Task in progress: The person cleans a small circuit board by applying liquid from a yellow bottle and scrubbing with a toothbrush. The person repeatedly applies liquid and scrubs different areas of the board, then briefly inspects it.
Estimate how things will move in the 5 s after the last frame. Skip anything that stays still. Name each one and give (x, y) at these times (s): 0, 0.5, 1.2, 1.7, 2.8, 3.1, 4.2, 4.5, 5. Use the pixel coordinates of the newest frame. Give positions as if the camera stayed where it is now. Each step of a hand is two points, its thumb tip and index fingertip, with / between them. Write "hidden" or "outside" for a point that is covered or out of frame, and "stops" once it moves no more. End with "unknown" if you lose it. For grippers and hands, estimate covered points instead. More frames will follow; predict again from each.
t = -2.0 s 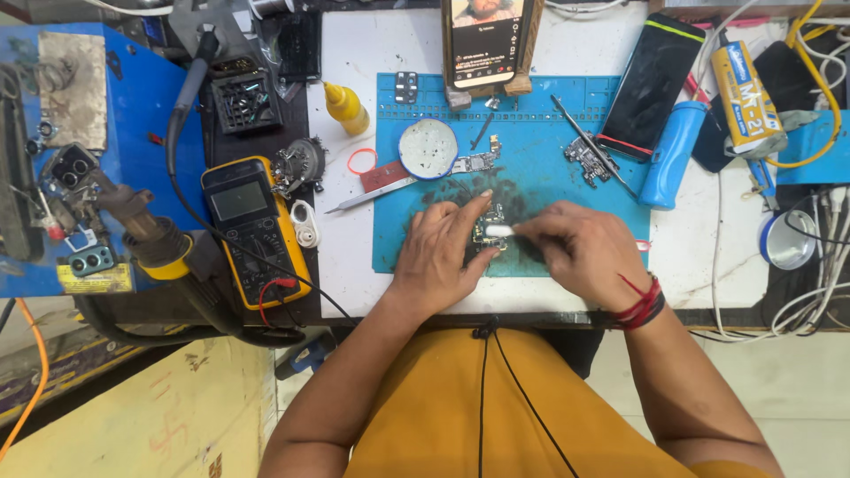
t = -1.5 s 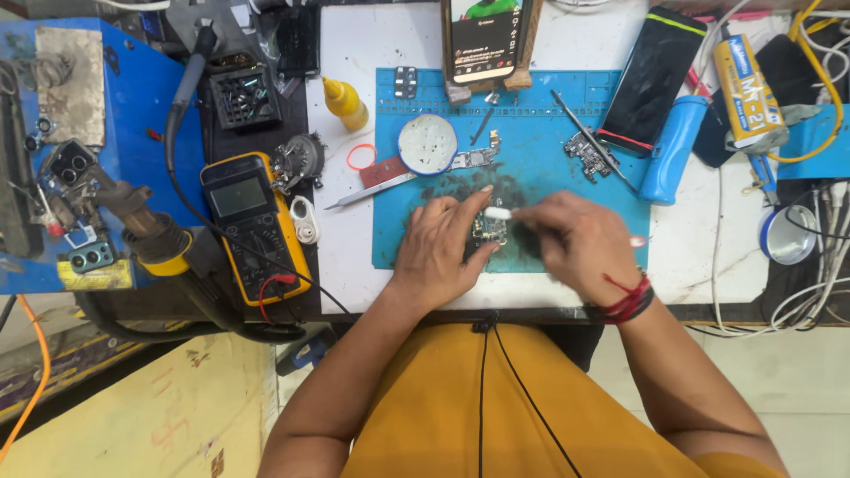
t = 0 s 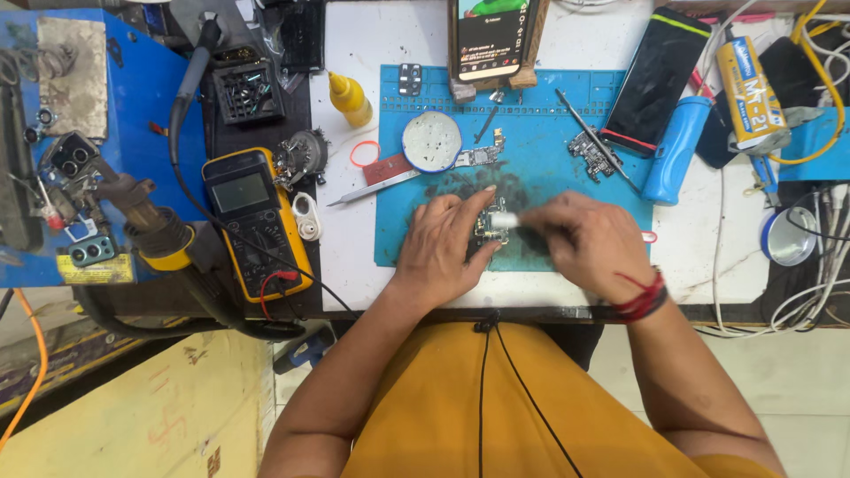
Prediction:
white and red toothbrush: (506, 219) (505, 218) (480, 218) (506, 222) (491, 206) (475, 213) (482, 205) (540, 200) (524, 212)
left hand: (494, 248)/(489, 190) (493, 248)/(488, 189) (489, 246)/(482, 190) (491, 247)/(484, 192) (489, 244)/(480, 189) (487, 244)/(477, 187) (487, 247)/(476, 176) (494, 254)/(475, 176) (490, 246)/(483, 185)
right hand: (541, 230)/(522, 221) (538, 231)/(522, 220) (533, 233)/(511, 219) (529, 232)/(504, 222) (538, 223)/(519, 207) (524, 233)/(502, 213) (505, 229)/(487, 209) (563, 222)/(562, 205) (557, 227)/(544, 218)

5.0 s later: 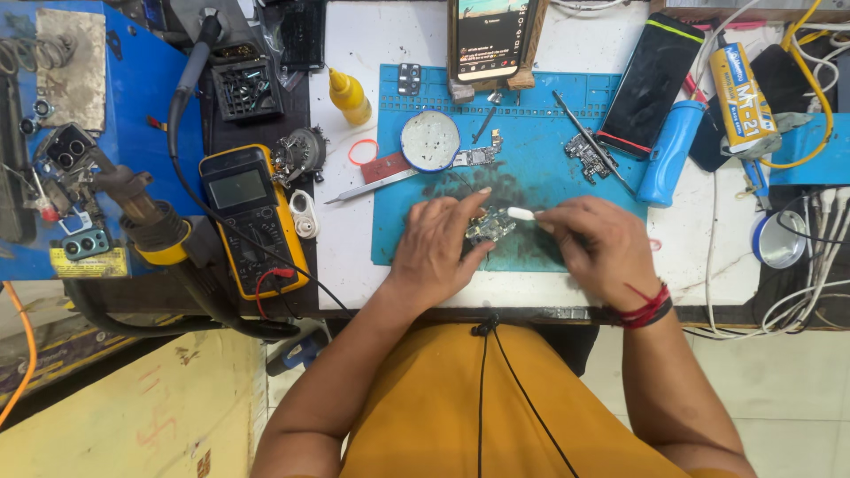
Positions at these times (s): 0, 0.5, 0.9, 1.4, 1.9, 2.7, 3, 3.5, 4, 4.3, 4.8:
white and red toothbrush: (523, 214) (503, 221) (484, 226) (507, 217) (497, 236) (518, 237) (522, 238) (482, 236) (496, 237) (476, 228) (518, 224)
right hand: (556, 229)/(543, 220) (542, 231)/(523, 218) (533, 238)/(512, 224) (547, 233)/(525, 220) (535, 248)/(515, 238) (539, 251)/(516, 239) (544, 254)/(521, 241) (523, 249)/(504, 234) (530, 254)/(506, 241) (503, 250)/(491, 234) (548, 249)/(527, 227)

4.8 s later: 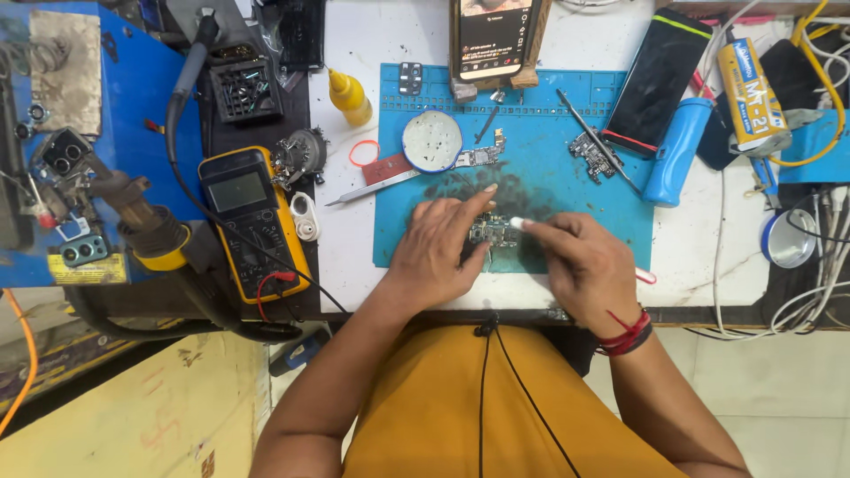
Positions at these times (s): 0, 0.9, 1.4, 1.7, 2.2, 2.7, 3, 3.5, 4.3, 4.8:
white and red toothbrush: (519, 223) (503, 234) (515, 229) (518, 238) (532, 257) (548, 277) (552, 278) (560, 289) (549, 289) (544, 277)
yellow squeeze bottle: (349, 97) (349, 97) (349, 97) (349, 97) (349, 97) (349, 97) (346, 93) (471, 207) (464, 210) (444, 190)
left hand: (482, 248)/(490, 184) (487, 249)/(493, 188) (490, 248)/(490, 193) (519, 280)/(489, 214) (539, 389)/(543, 280) (369, 109)/(299, 56) (372, 92)/(334, 69) (445, 201)/(459, 177) (442, 194)/(450, 179) (417, 178)/(434, 160)
right hand: (549, 248)/(528, 226) (524, 248)/(509, 237) (541, 245)/(524, 231) (528, 253)/(521, 238) (502, 292)/(491, 269) (546, 270)/(533, 242) (554, 263)/(543, 225) (543, 263)/(536, 231) (530, 264)/(520, 235) (528, 252)/(520, 220)

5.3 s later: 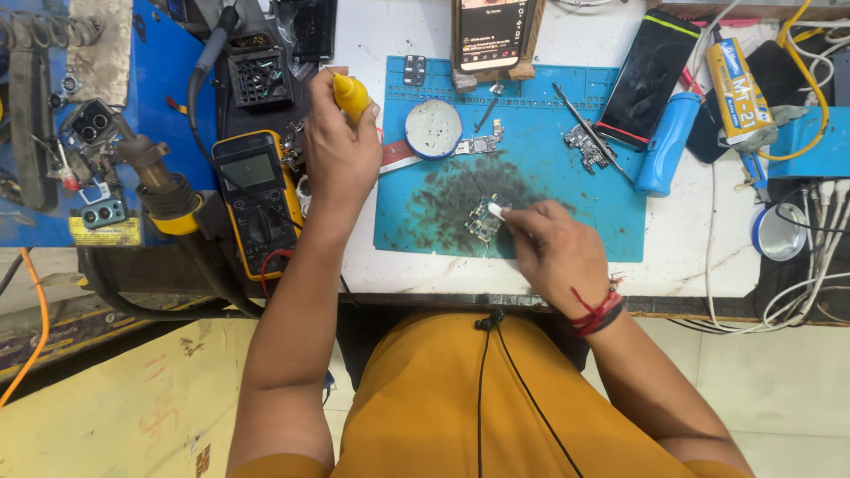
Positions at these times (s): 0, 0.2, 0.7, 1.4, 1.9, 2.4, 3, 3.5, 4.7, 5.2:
white and red toothbrush: (497, 211) (496, 212) (505, 211) (510, 212) (499, 224) (494, 220) (491, 210) (517, 213) (489, 231) (523, 207)
small dark circuit board: (486, 220) (486, 220) (488, 219) (491, 218) (500, 210) (491, 215) (484, 220) (491, 216) stops
left hand: (373, 110)/(343, 72) (379, 121)/(325, 71) (489, 242)/(496, 174) (491, 241)/(499, 175) (491, 241)/(500, 176) (489, 242)/(497, 178) (488, 242)/(497, 181) (488, 241)/(492, 180) (489, 240)/(494, 179) (484, 236)/(486, 176)
right hand: (513, 231)/(503, 216) (511, 231)/(503, 219) (528, 229)/(516, 215) (532, 231)/(519, 216) (526, 246)/(511, 229) (519, 238)/(506, 226) (520, 229)/(509, 216) (529, 225)/(522, 215) (514, 237)/(502, 222) (542, 221)/(536, 210)

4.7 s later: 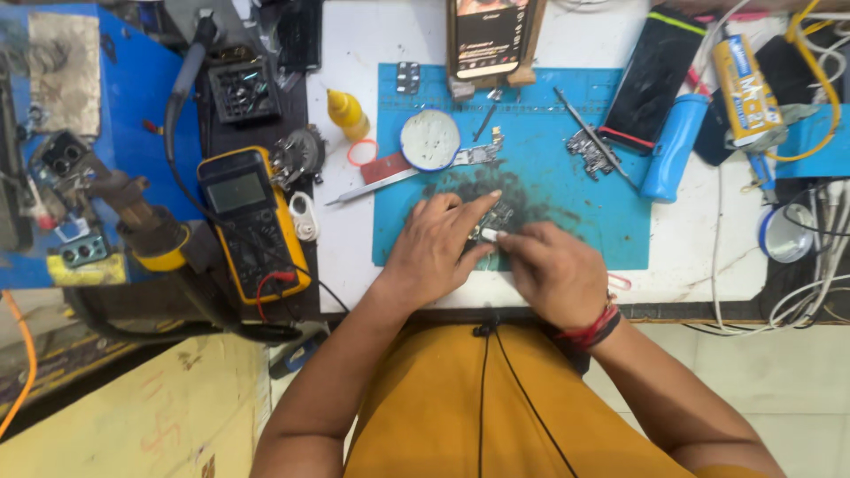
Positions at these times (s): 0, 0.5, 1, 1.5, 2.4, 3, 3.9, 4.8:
white and red toothbrush: (491, 235) (527, 209) (493, 215) (504, 209) (475, 228) (512, 220) (496, 233) (591, 219)
left hand: (491, 244)/(496, 181) (485, 239)/(488, 178) (485, 238)/(493, 183) (486, 241)/(489, 182) (485, 244)/(491, 181) (474, 224)/(486, 174) (495, 250)/(494, 185) (490, 252)/(490, 187)
right hand: (518, 241)/(505, 227) (546, 224)/(540, 213) (532, 224)/(511, 214) (531, 226)/(507, 211) (519, 240)/(499, 231) (528, 235)/(522, 215) (519, 242)/(510, 235) (506, 235)/(487, 224)

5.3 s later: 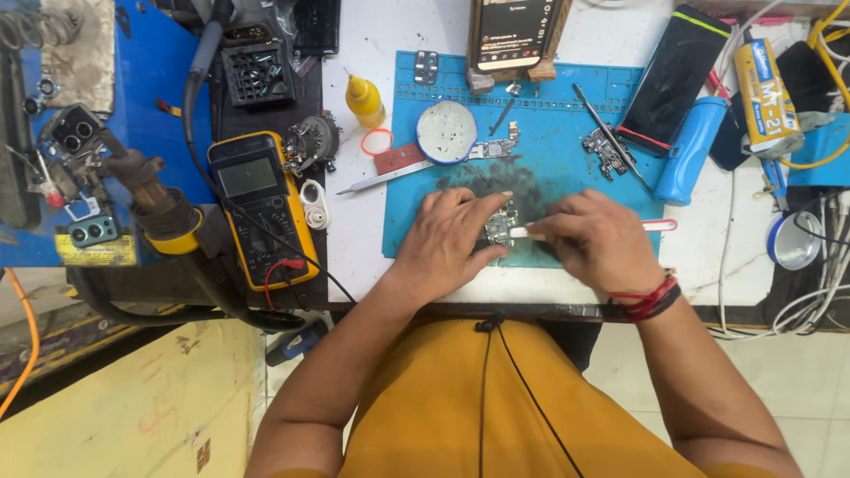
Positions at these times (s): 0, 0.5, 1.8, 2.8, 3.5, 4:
white and red toothbrush: (521, 232) (487, 241) (496, 215) (547, 217) (527, 220) (516, 227)
right hand: (537, 240)/(514, 231) (536, 245)/(521, 240) (543, 220)/(523, 211) (578, 230)/(565, 221) (549, 229)/(527, 220) (537, 234)/(520, 226)

